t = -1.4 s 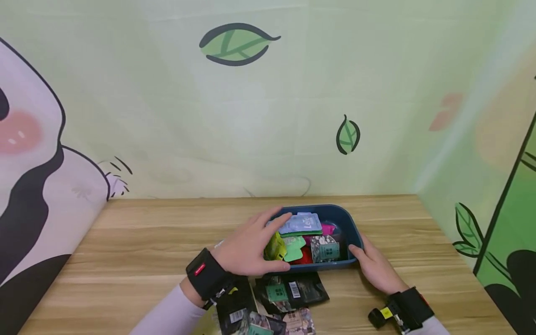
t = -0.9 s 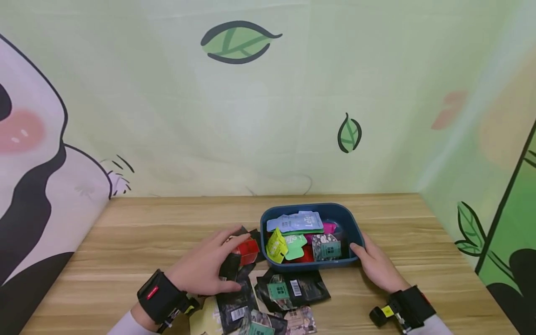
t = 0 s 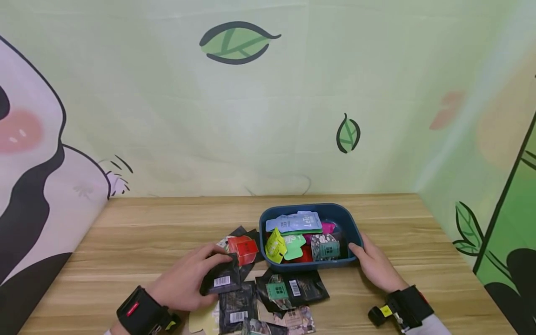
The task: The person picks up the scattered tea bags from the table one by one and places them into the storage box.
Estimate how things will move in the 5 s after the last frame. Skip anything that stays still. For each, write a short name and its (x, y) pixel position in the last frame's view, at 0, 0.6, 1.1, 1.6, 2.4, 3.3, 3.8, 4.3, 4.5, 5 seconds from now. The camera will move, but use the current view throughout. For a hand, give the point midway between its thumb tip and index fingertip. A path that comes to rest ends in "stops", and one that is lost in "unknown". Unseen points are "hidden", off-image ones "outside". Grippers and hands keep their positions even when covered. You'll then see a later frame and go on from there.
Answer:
black tea bag with barcode: (221, 276) (233, 259) (277, 246) (313, 241) (326, 245) stops
black tea bag with barcode: (238, 307) (238, 307) (238, 307) (238, 307) (238, 307) (238, 307) (240, 309) (241, 313) (241, 307) (269, 270)
left hand: (227, 269) (236, 253) (276, 242) (308, 237) (313, 237) (250, 270) (246, 301) (250, 303) (251, 295) (273, 261)

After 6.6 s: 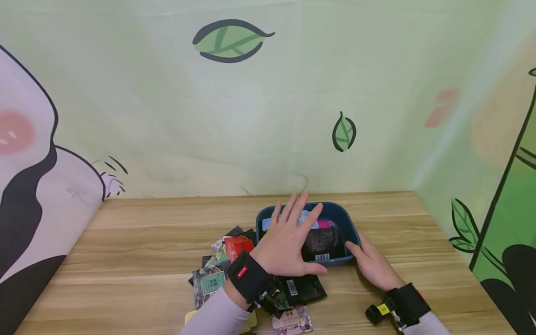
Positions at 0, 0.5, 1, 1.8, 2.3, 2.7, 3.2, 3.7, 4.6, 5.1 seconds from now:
green-label patterned tea bag: (209, 283) hidden hidden (214, 287) (225, 269) (271, 250) (308, 243) (295, 228) stops

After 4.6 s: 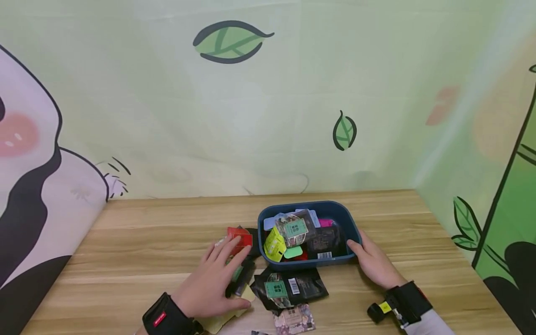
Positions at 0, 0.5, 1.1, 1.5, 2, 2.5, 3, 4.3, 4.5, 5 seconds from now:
green-label patterned tea bag: (240, 277) (234, 277) (233, 280) (234, 281) (237, 271) (271, 244) (311, 235) stops
left hand: (250, 265) (241, 269) (240, 270) (242, 269) (247, 261) (276, 237) (310, 228) (254, 229) (249, 233) (251, 237)

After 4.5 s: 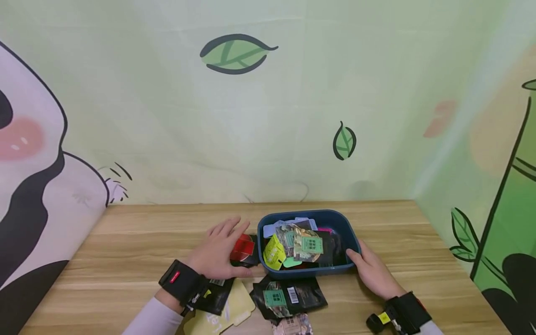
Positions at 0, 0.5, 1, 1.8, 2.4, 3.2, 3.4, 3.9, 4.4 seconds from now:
red-label tea bag: (244, 248) (244, 250) (243, 251) (256, 232) (304, 239) (301, 242) stops
left hand: (249, 239) (251, 244) (247, 244) (256, 225) (300, 231) (297, 229) (288, 226) (259, 238) (235, 275)

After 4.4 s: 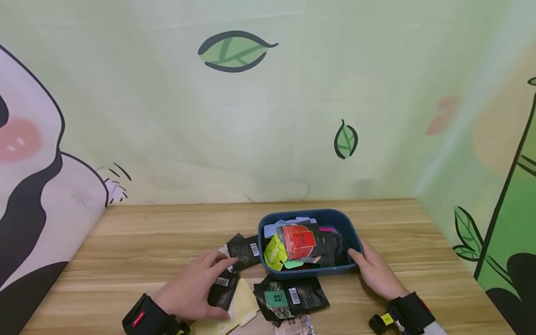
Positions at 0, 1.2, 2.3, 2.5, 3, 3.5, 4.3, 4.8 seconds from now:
black tea bag with barcode: (222, 290) (218, 283) (316, 246) (324, 240) (331, 248) stops
left hand: (235, 276) (229, 273) (309, 236) (323, 230) (318, 229) (260, 231) (252, 245) (240, 238)

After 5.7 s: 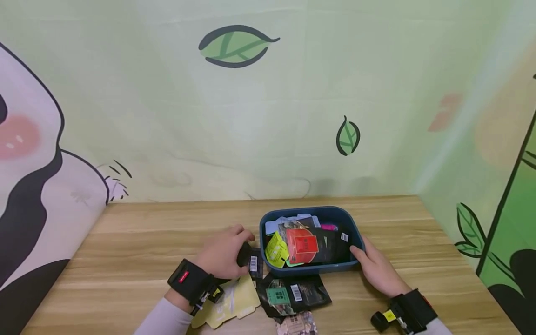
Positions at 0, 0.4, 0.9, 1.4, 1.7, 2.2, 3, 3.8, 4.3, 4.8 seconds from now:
black tea bag with barcode: (250, 260) (251, 260) (250, 226) (281, 236) (291, 239) (275, 245) stops
dark patterned tea bag: (236, 256) (236, 256) (236, 256) (236, 256) (236, 256) (236, 256) (243, 250) (242, 249) (248, 233) (278, 227)
left hand: (251, 247) (251, 249) (249, 218) (276, 226) (288, 227) (285, 223) (246, 238) (240, 242) (243, 229) (271, 221)

